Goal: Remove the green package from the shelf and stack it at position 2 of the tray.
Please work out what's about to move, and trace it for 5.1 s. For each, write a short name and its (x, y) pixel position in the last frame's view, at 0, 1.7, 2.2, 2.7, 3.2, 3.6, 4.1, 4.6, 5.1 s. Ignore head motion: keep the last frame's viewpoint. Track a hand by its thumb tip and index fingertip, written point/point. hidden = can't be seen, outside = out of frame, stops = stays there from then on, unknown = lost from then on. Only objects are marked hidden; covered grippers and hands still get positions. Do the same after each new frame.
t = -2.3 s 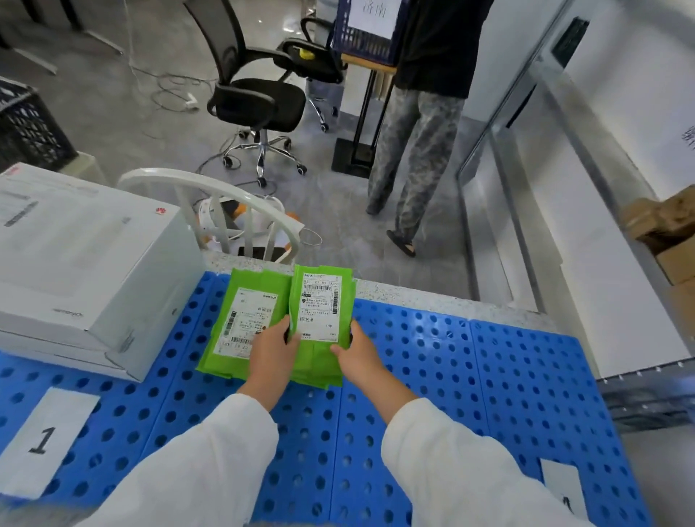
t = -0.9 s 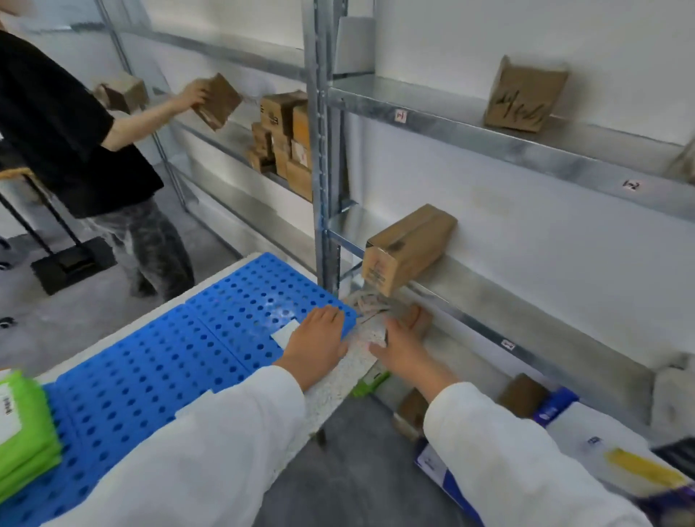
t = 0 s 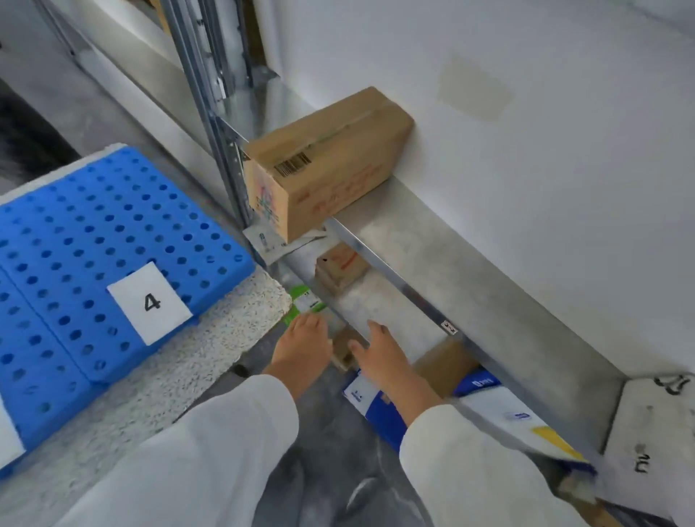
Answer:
green package with white label: (303, 303) (308, 308) (309, 303) (309, 307) (309, 311) (306, 313) (307, 338) (313, 365) (350, 418)
left hand: (329, 332)/(323, 315) (291, 306)/(286, 303) (293, 306)/(284, 304) (293, 322)/(294, 314) (293, 306)/(291, 304) (289, 320)/(287, 315) (289, 340)/(287, 335) (291, 366)/(288, 361) (320, 421)/(312, 404)
right hand: (351, 339)/(369, 318) (304, 317)/(306, 316) unknown

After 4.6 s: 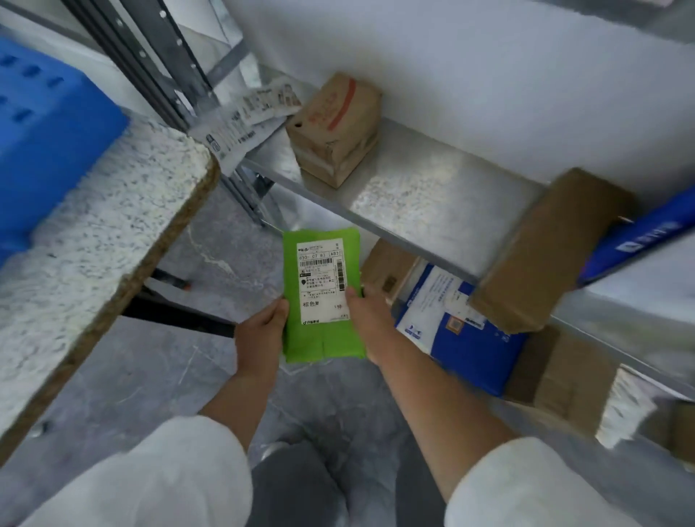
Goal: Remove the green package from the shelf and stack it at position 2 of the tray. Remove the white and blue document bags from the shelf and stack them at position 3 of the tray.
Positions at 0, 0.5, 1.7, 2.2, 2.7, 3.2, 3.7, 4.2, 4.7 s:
green package with white label: (323, 293) (375, 330) hidden hidden outside outside outside outside outside
left hand: (288, 304)/(286, 299) (301, 387)/(284, 350) unknown
right hand: (346, 287)/(341, 289) (443, 346)/(421, 348) unknown

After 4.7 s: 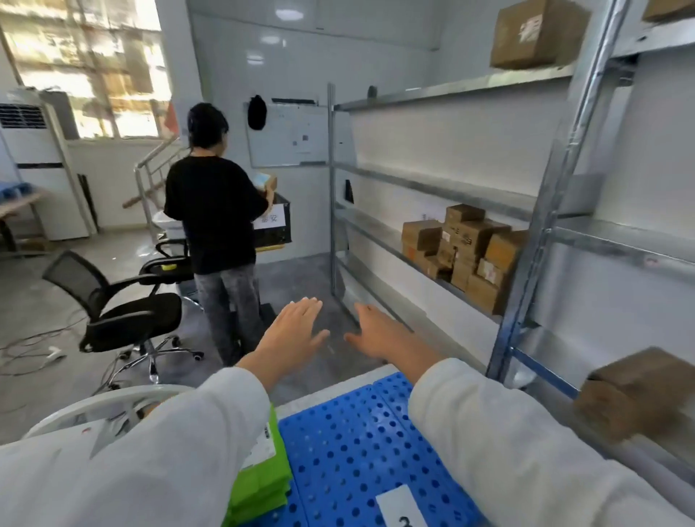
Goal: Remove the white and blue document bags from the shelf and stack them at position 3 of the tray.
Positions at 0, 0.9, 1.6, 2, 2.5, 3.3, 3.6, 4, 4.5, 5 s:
left hand: (329, 327)/(320, 295) outside unknown
right hand: (344, 334)/(357, 304) outside unknown

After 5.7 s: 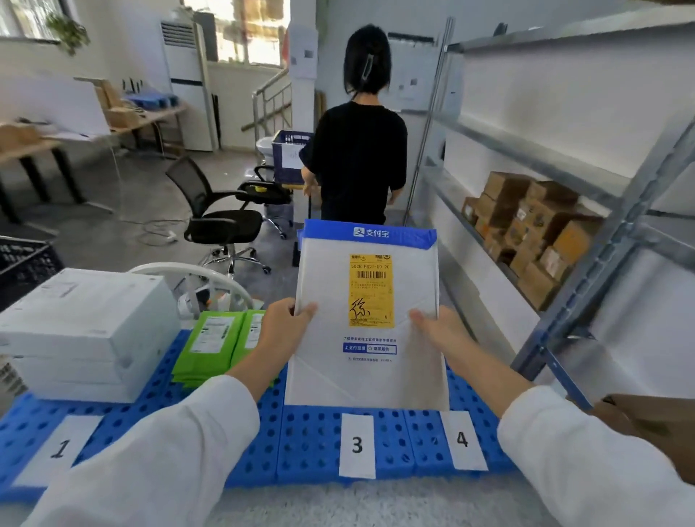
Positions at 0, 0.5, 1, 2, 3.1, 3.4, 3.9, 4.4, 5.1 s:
white and blue document bag with yellow label: (368, 314) (350, 316) (345, 332) (337, 338) (299, 365) hidden hidden hidden hidden
left hand: (315, 301)/(306, 319) (315, 317)/(314, 322) (315, 336)/(310, 338) (317, 336)/(307, 327) outside unknown
right hand: (411, 307)/(414, 310) (384, 319)/(388, 320) (374, 336)/(376, 340) (372, 346)/(376, 348) outside unknown

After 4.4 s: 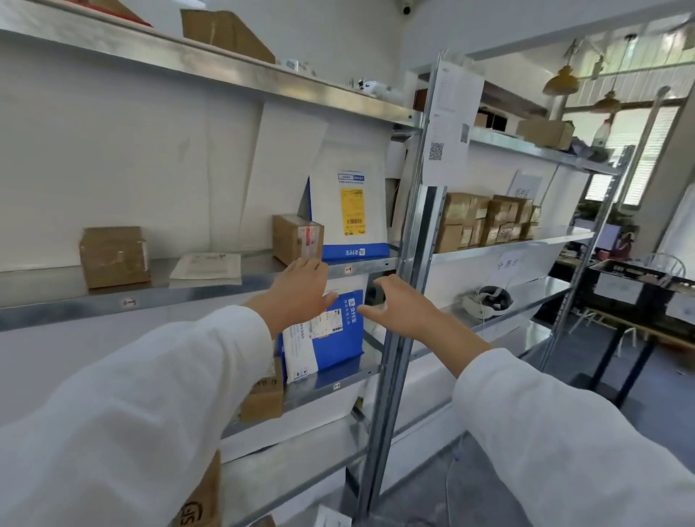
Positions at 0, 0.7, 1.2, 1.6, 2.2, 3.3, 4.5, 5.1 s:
white and blue document bag with yellow label: (350, 204) (350, 204) (353, 204) (348, 205) (376, 202) (187, 429) hidden hidden
left hand: (338, 289)/(329, 266) (369, 234)/(353, 219) (337, 226)/(321, 202) (331, 230)/(320, 228) (349, 217)/(334, 217) outside unknown
right hand: (357, 305)/(372, 282) (385, 238)/(390, 225) (373, 221)/(384, 205) (377, 219)/(380, 223) (408, 215)/(410, 216) (265, 405)/(268, 393) unknown

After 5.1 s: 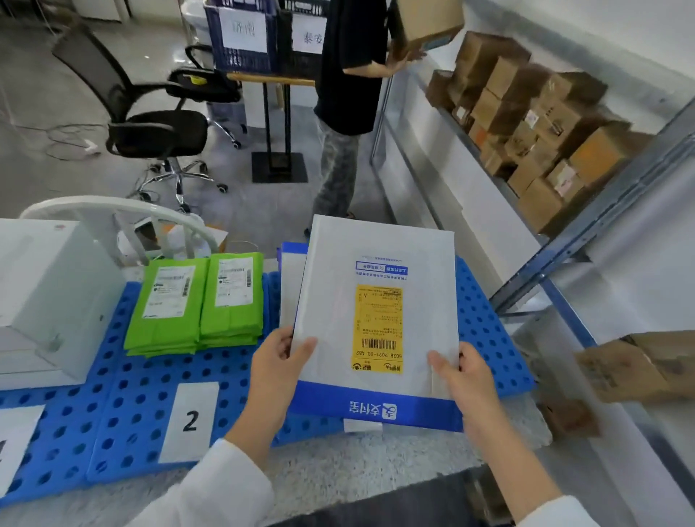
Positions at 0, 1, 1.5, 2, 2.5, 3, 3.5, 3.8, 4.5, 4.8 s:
white and blue document bag with yellow label: (378, 322) (341, 280) (339, 276) (327, 278) (327, 278) hidden hidden hidden hidden hidden
left hand: (313, 337)/(306, 328) (297, 309)/(294, 300) (311, 284)/(303, 274) (388, 277)/(389, 261) (606, 444)/(599, 407) unknown
right hand: (430, 350)/(436, 345) (381, 309)/(380, 310) (378, 290)/(382, 286) (419, 296)/(434, 285) outside unknown

